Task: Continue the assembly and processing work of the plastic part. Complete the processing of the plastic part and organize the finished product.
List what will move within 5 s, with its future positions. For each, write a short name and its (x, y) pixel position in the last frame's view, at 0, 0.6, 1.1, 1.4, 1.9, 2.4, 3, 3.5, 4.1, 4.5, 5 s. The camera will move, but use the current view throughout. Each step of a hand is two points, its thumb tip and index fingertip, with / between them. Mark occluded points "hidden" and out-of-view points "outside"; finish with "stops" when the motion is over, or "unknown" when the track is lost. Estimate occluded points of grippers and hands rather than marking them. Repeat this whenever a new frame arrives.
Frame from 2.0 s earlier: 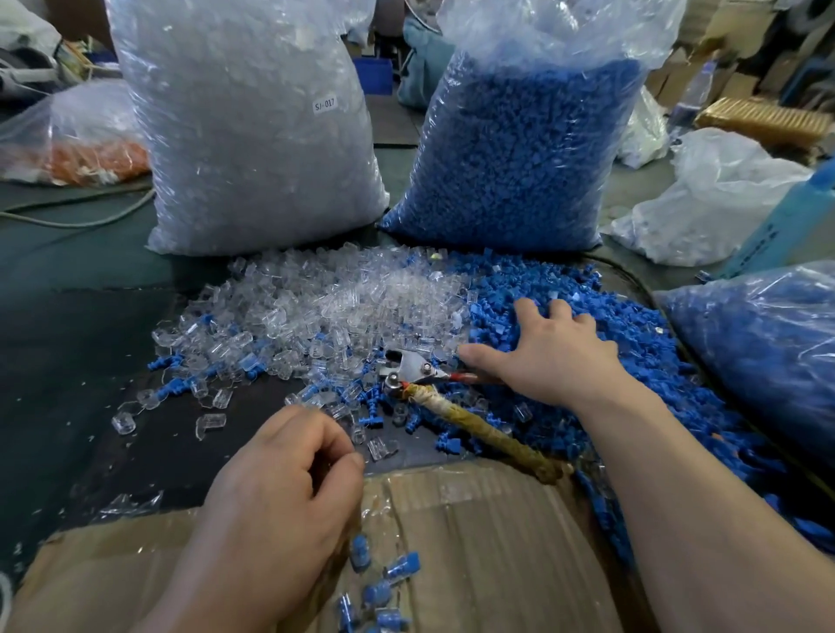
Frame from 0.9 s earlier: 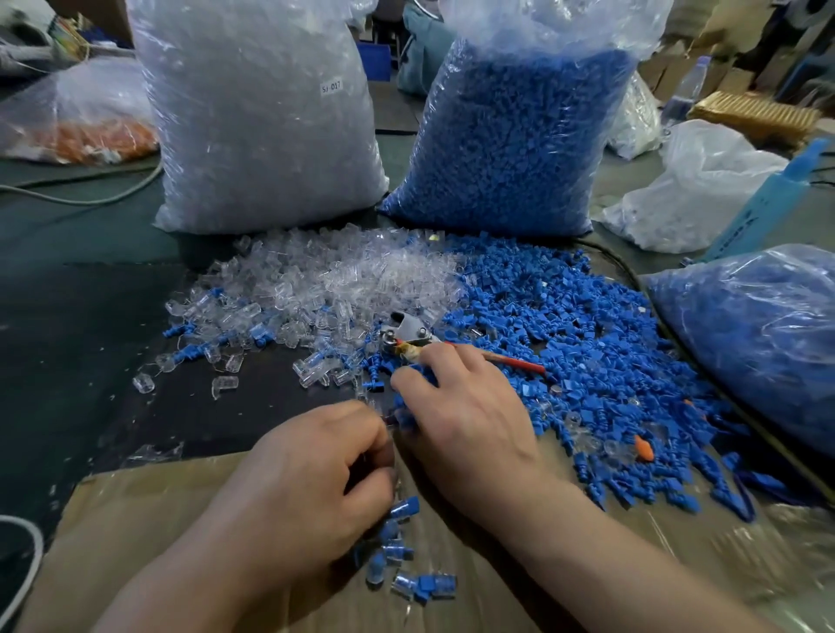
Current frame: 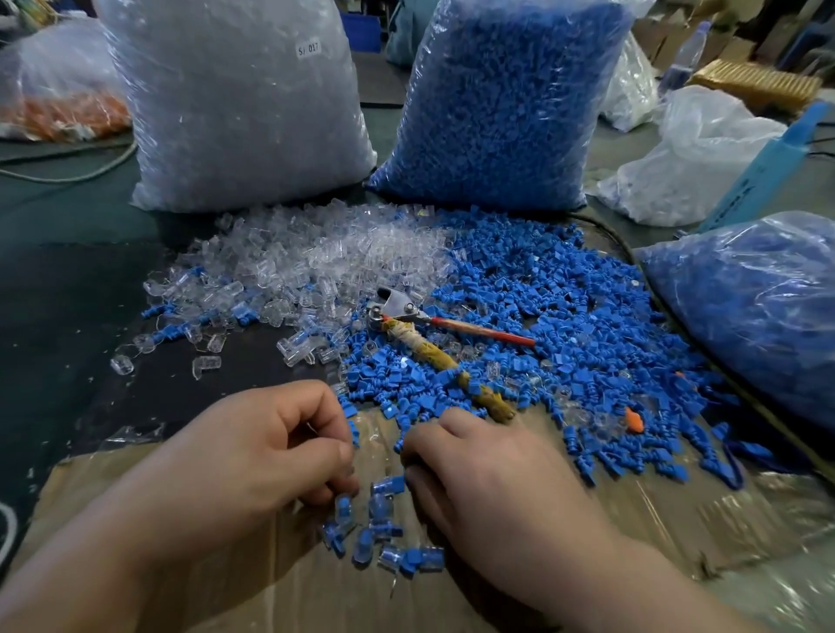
pliers with red and tape-wrapped handles: (415, 334) (415, 334) (415, 334) (415, 334) (415, 334) (415, 334) (415, 334) (415, 334) (426, 265) (448, 220) (431, 264)
small blue plastic plug: hidden hidden (344, 390) (347, 386) (353, 379) (360, 371) (364, 381) (337, 366) (335, 362) (334, 361) (342, 369)
left hand: (356, 455)/(355, 450) (316, 386)/(319, 396) (337, 386)/(337, 388) (346, 380)/(342, 380) (358, 371)/(358, 373) (383, 423)/(359, 394) (372, 395)/(368, 365) (343, 394)/(343, 371) (336, 379)/(337, 363) (329, 377)/(332, 361) (332, 380)/(339, 365)
right hand: (397, 460)/(399, 455) (377, 392)/(387, 404) (387, 357)/(370, 346) (379, 356)/(375, 346) (369, 379)/(362, 345) (367, 367)/(358, 362) (376, 375)/(353, 363) (423, 373)/(440, 311) (452, 327)/(449, 279) (452, 298)/(472, 232) (449, 318)/(444, 258)

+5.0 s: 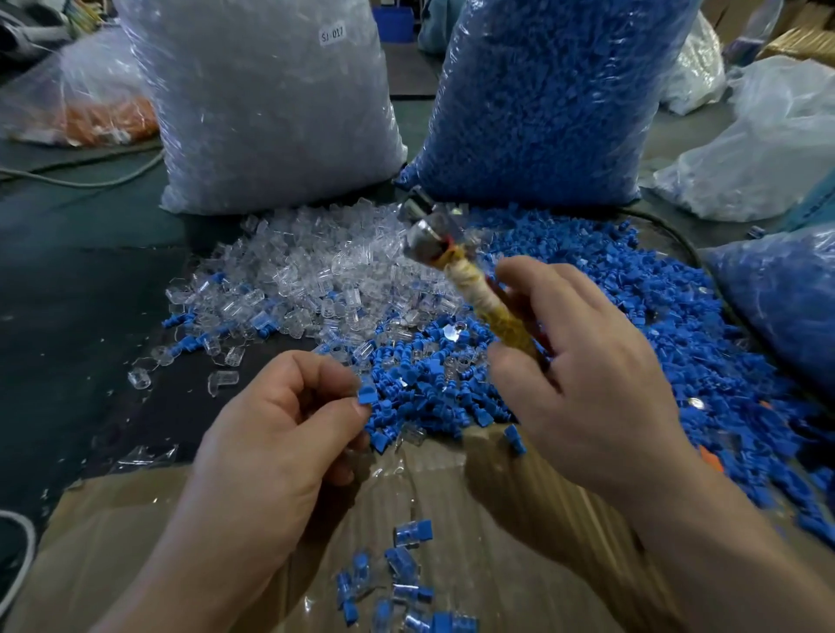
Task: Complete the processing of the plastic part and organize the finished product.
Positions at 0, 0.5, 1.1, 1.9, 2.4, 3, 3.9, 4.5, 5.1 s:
pliers with red and tape-wrapped handles: (472, 281) (419, 386) (415, 393) (454, 342) stops
small blue plastic plug: (367, 394) (337, 379) (337, 377) (372, 416) (398, 404) hidden hidden hidden hidden
clear plastic cap: hidden hidden hidden hidden hidden hidden (353, 415) (360, 386) (373, 399)
left hand: (356, 404)/(362, 391) (328, 388)/(332, 372) (340, 391)/(338, 366) (363, 420)/(374, 392) (401, 392)/(400, 390) (404, 452)/(389, 424) (359, 426)/(356, 409) (345, 402)/(357, 378) (403, 422)/(392, 398)
right hand: (491, 340)/(485, 268) (472, 428)/(443, 350) (474, 432)/(434, 354) (462, 376)/(485, 320) (405, 418)/(420, 425) (410, 418)/(435, 451) (401, 402)/(413, 413) (397, 405)/(410, 390) (383, 435)/(382, 393)

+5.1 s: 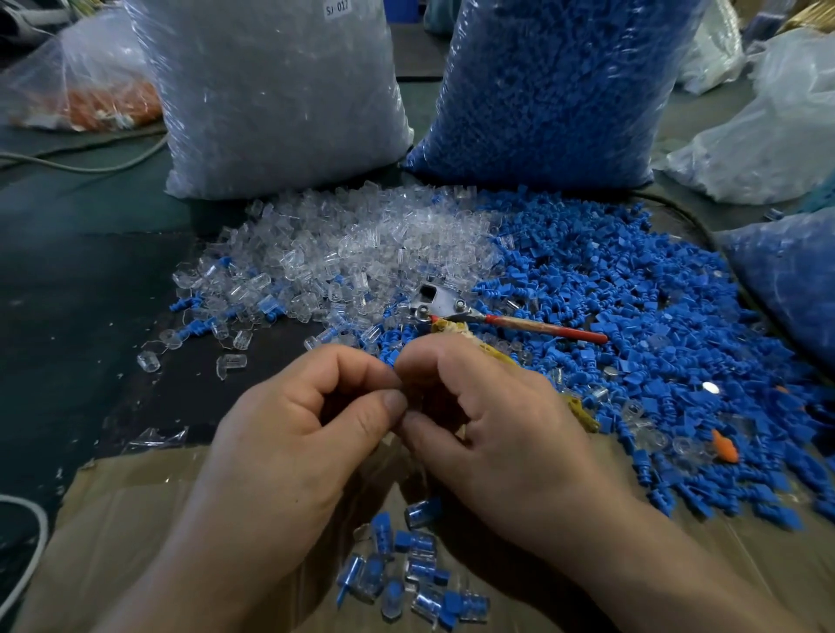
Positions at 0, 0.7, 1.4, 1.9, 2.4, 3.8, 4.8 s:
pliers with red and tape-wrapped handles: (457, 321) (457, 321) (457, 321) (457, 331) (440, 344) (453, 332) (456, 334)
small blue plastic plug: hidden (398, 379) (397, 404) (363, 376) (342, 352) (372, 386) (425, 411)
clear plastic cap: (381, 381) (397, 397) hidden hidden hidden hidden hidden
left hand: (411, 403)/(400, 380) (411, 409)/(405, 370) (392, 404)/(399, 373) (362, 403)/(362, 374) (342, 372)/(340, 351) (361, 394)/(373, 375) (424, 421)/(421, 394)
right hand: (391, 418)/(390, 375) (404, 397)/(388, 363) (401, 408)/(382, 391) (472, 365)/(493, 308) (470, 390)/(458, 327) (463, 365)/(490, 314) (418, 412)/(436, 453)

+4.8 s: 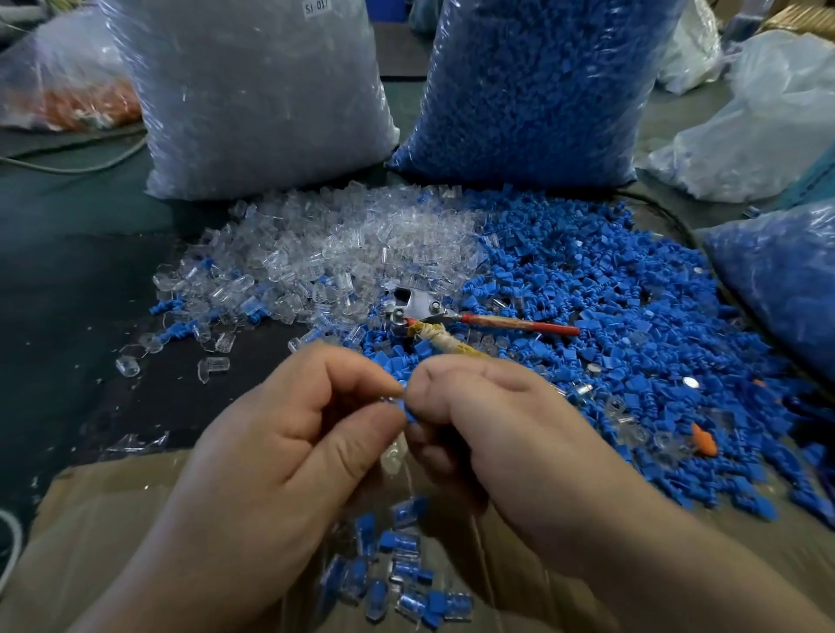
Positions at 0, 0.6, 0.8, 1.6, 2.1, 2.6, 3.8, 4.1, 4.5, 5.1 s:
pliers with red and tape-wrapped handles: (441, 332) (441, 332) (441, 332) (441, 332) (441, 332) (441, 332) (441, 332) (434, 327) (398, 353) (400, 372)
small blue plastic plug: hidden hidden hidden hidden (399, 376) (372, 381) (360, 378) (356, 375) (319, 350) (316, 353)
clear plastic cap: hidden hidden hidden hidden (333, 372) (376, 393) hidden hidden hidden hidden
left hand: (400, 417)/(401, 392) (384, 478)/(382, 444) (361, 424)/(333, 364) (365, 396)/(359, 376) (380, 409)/(340, 361) (392, 414)/(389, 358) (358, 394)/(358, 378) (349, 386)/(355, 370) (304, 364)/(311, 348) (309, 379)/(323, 349)
right hand: (398, 410)/(416, 451) (374, 485)/(424, 488) (370, 428)/(391, 402) (383, 379)/(390, 392) (397, 386)/(407, 384) (393, 383)/(373, 376) (455, 361)/(486, 289) (455, 354)/(474, 311) (443, 399)/(439, 330) (440, 417)/(420, 348)

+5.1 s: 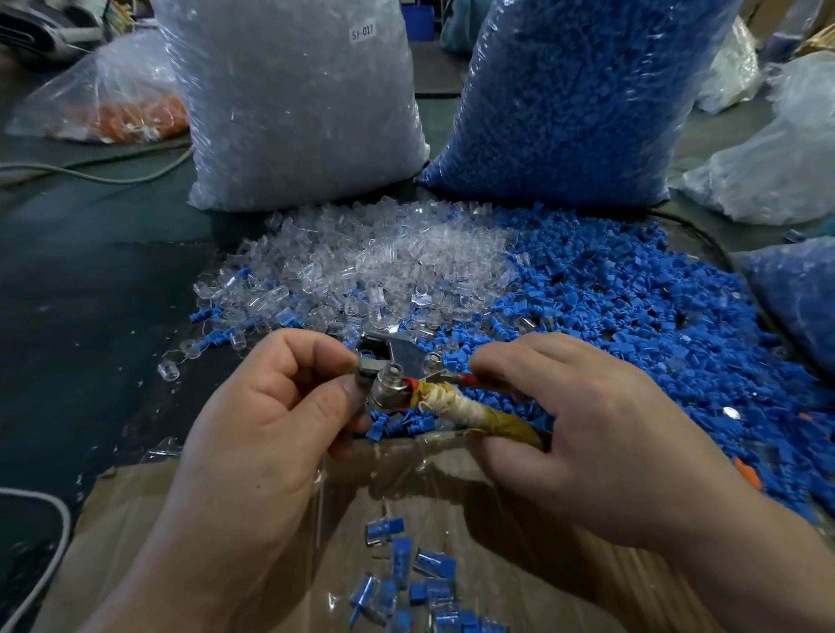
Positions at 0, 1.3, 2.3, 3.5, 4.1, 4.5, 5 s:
pliers with red and tape-wrapped handles: (444, 395) (457, 366) stops
small blue plastic plug: (359, 372) (429, 406) hidden hidden hidden hidden hidden
small blue plastic plug: hidden hidden hidden hidden (415, 442) (444, 388) (429, 390)
clear plastic cap: hidden hidden hidden hidden (318, 400) (350, 393) (402, 383)
left hand: (351, 397)/(365, 368) (422, 418)/(430, 395) (413, 513)/(424, 461) (307, 391)/(266, 338) (323, 393)/(337, 364) (390, 390)/(387, 358) (381, 401)/(395, 382)
right hand: (480, 442)/(457, 369) (443, 431)/(445, 428) (422, 457)/(462, 456) (408, 429)/(433, 448) (417, 445)/(431, 456) (448, 388)/(439, 393) (426, 398)/(424, 372)

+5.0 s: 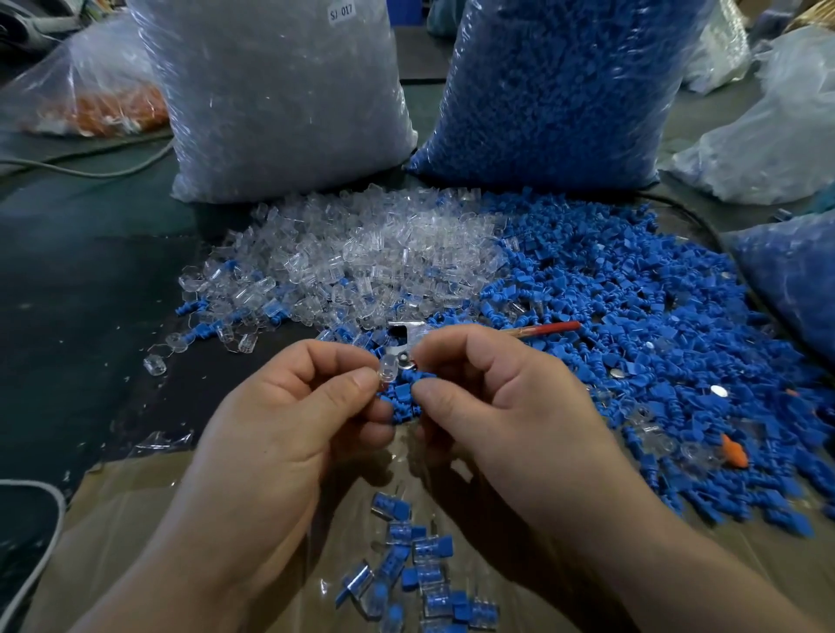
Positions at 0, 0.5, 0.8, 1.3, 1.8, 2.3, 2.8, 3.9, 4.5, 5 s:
pliers with red and tape-wrapped handles: (411, 337) (411, 337) (411, 337) (411, 337) (441, 360) (442, 355) (438, 382) (446, 386) (436, 339) (436, 339)
small blue plastic plug: (415, 376) (401, 379) (389, 378) (373, 376) (369, 374) (357, 361) (355, 364) (355, 362) (398, 392) (406, 393)
clear plastic cap: (388, 369) (397, 390) hidden hidden hidden hidden hidden hidden hidden (394, 421)
left hand: (366, 388)/(381, 369) (396, 394)/(402, 370) (392, 407)/(407, 388) (373, 391)/(377, 375) (364, 385)/(369, 368) (348, 371)/(355, 360) (343, 384)/(355, 358) (348, 370)/(347, 353) (391, 400)/(395, 378) (398, 362)/(392, 425)
right hand: (412, 384)/(409, 357) (405, 391)/(399, 382) (408, 388)/(393, 368) (454, 378)/(462, 307) (455, 393)/(466, 330) (473, 394)/(466, 345) (461, 422)/(445, 346) (457, 426)/(445, 369) (408, 398)/(428, 385) (410, 407)/(434, 432)

